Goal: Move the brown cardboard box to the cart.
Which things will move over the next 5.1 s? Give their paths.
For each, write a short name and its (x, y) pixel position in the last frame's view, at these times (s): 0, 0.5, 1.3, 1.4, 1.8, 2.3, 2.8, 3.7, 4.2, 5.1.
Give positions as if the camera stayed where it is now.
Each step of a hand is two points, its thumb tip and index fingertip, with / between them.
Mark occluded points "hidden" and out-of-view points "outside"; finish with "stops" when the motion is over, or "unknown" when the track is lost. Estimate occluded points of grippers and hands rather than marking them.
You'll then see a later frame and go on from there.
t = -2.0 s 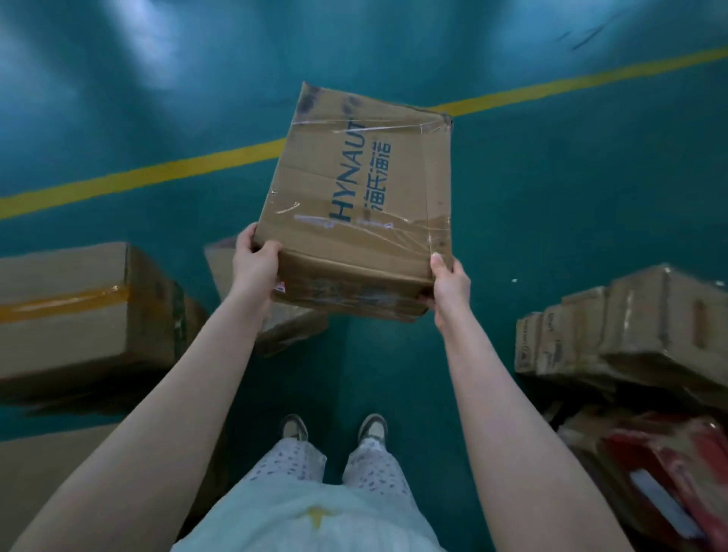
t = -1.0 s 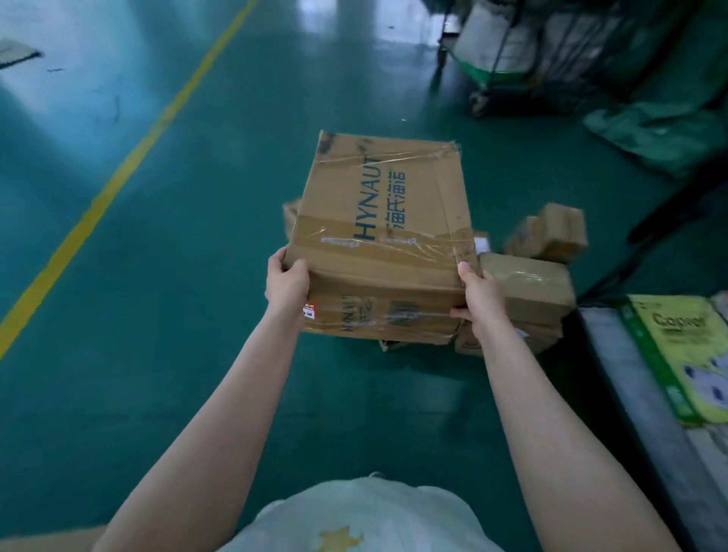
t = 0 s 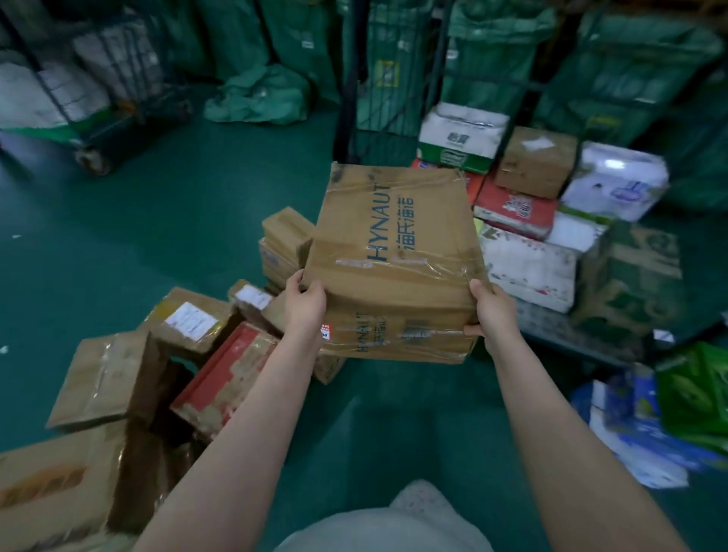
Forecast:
brown HYNAUT cardboard box: (396, 259) (481, 216) (491, 151) (491, 152) (485, 155) (464, 148) (451, 145) (431, 194) stops
left hand: (312, 285)/(302, 270) (413, 223)/(402, 215) (455, 147)/(443, 148) (454, 148)/(445, 149) (453, 138)/(448, 135) (437, 155)/(425, 155) (432, 151)/(431, 160) (445, 126)/(443, 128) (429, 131)/(435, 124) (353, 277)/(347, 273)
right hand: (476, 279)/(472, 281) (551, 231)/(546, 238) (532, 165)/(531, 176) (529, 165)/(528, 176) (500, 182)/(496, 187) (436, 160)/(430, 162) (445, 160)/(440, 163) (464, 130)/(459, 132) (450, 129)/(446, 132) (356, 249)/(360, 249)

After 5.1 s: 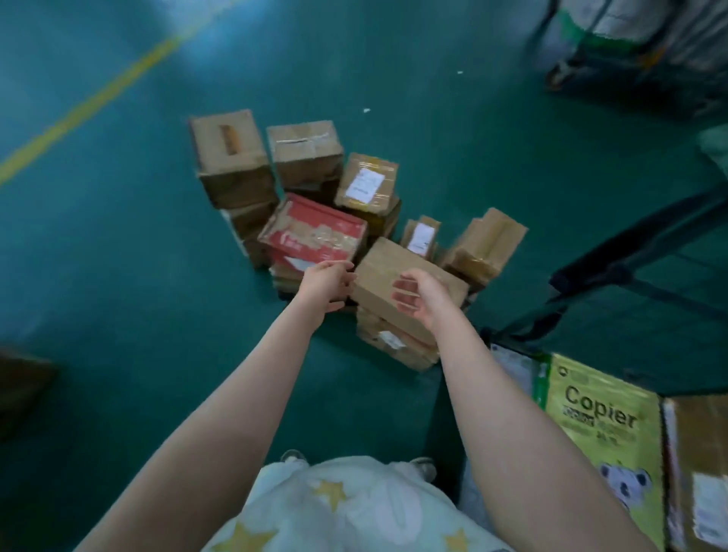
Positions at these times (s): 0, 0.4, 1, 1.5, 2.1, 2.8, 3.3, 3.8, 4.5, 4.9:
brown FIFO box with torn taped top: (20, 385) (20, 385) (20, 385) (20, 385) (20, 385) outside outside outside outside (92, 186)
left hand: (342, 271)/(354, 266) (155, 306)/(171, 295) outside outside outside outside outside outside outside outside
right hand: (401, 277)/(397, 279) (241, 298)/(237, 300) (52, 298)/(50, 300) outside outside outside outside outside outside outside/(11, 119)

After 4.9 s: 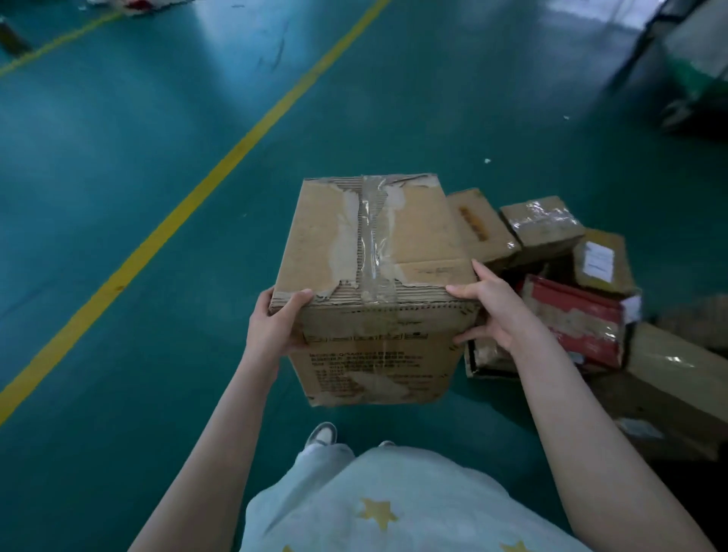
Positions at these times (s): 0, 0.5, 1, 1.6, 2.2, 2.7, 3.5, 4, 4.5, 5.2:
brown FIFO box with torn taped top: (373, 285) (426, 302) (508, 377) outside outside outside outside outside outside outside
left hand: (306, 289)/(292, 285) (368, 258)/(359, 254) (487, 306)/(475, 294) outside outside outside outside outside outside outside
right hand: (447, 292)/(455, 260) (492, 324)/(513, 299) (598, 449)/(629, 431) outside outside outside outside outside outside outside

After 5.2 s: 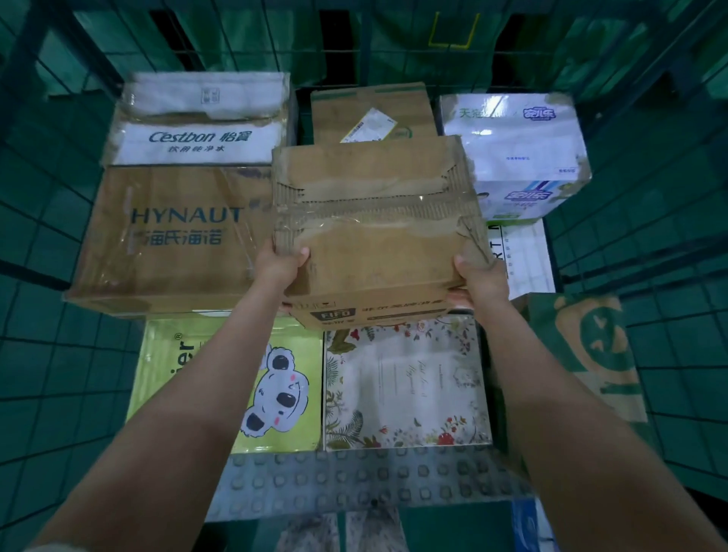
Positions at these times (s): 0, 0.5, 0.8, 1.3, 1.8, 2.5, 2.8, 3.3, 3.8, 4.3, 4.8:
brown FIFO box with torn taped top: (378, 228) (356, 230) (353, 230) (362, 233) (360, 243) stops
left hand: (306, 248)/(283, 243) (282, 251)/(259, 228) (294, 254)/(260, 227) (377, 290)/(365, 243) (373, 374)/(388, 336) (366, 449)/(368, 405) (374, 448)/(381, 409) outside outside outside unknown
right hand: (453, 259)/(479, 262) (443, 271)/(459, 268) (440, 270)/(469, 270) (461, 308)/(464, 302) (473, 432)/(459, 410) (467, 502)/(464, 478) (459, 501)/(455, 480) outside outside outside unknown

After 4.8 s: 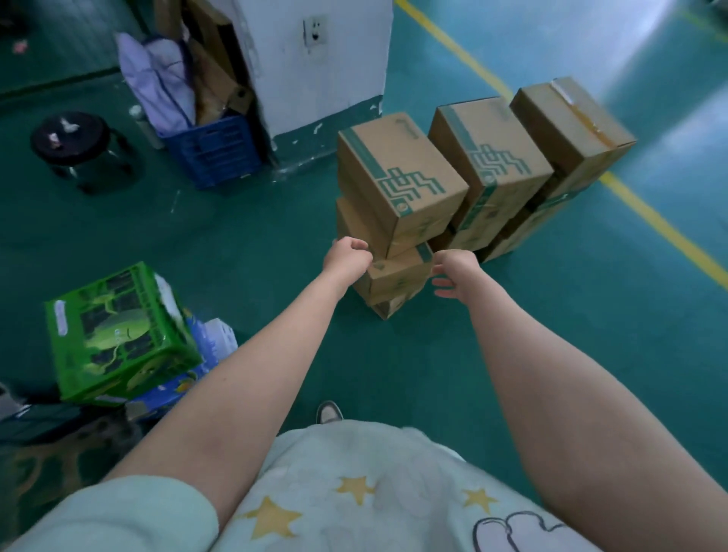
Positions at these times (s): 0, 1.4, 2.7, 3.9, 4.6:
brown box with green stripe pattern: (398, 182) (405, 163) (302, 444) outside outside
left hand: (364, 257)/(367, 245) (404, 174)/(381, 187) (349, 489)/(337, 534) outside outside
right hand: (436, 261)/(433, 259) (448, 174)/(458, 179) (324, 363)/(311, 341) outside outside

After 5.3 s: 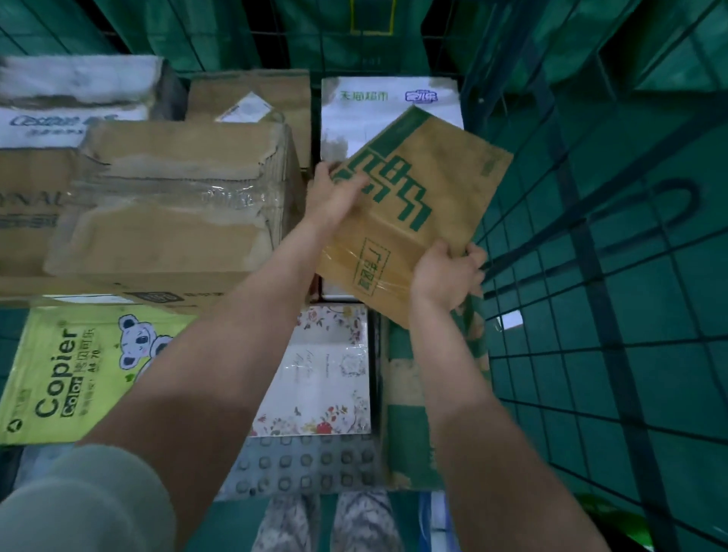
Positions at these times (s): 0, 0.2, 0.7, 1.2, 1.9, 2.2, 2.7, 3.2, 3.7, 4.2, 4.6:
brown box with green stripe pattern: (409, 211) (412, 199) (421, 206) (418, 221) (401, 225) (400, 225) (395, 230) stops
left hand: (369, 174)/(340, 162) (377, 182)/(325, 145) (343, 190)/(357, 197) (373, 190)/(379, 209) (361, 236)/(338, 245) (363, 237)/(334, 245) (348, 231)/(338, 229) (292, 282)/(309, 270) (256, 327)/(282, 309) (321, 436)/(347, 394) outside
right hand: (446, 245)/(468, 243) (419, 229)/(440, 239) (339, 190)/(372, 209) (440, 211)/(436, 214) (454, 252)/(470, 256) (457, 251)/(471, 251) (427, 245)/(415, 260) (388, 303)/(387, 293) (410, 390)/(423, 359) outside/(501, 522) outside

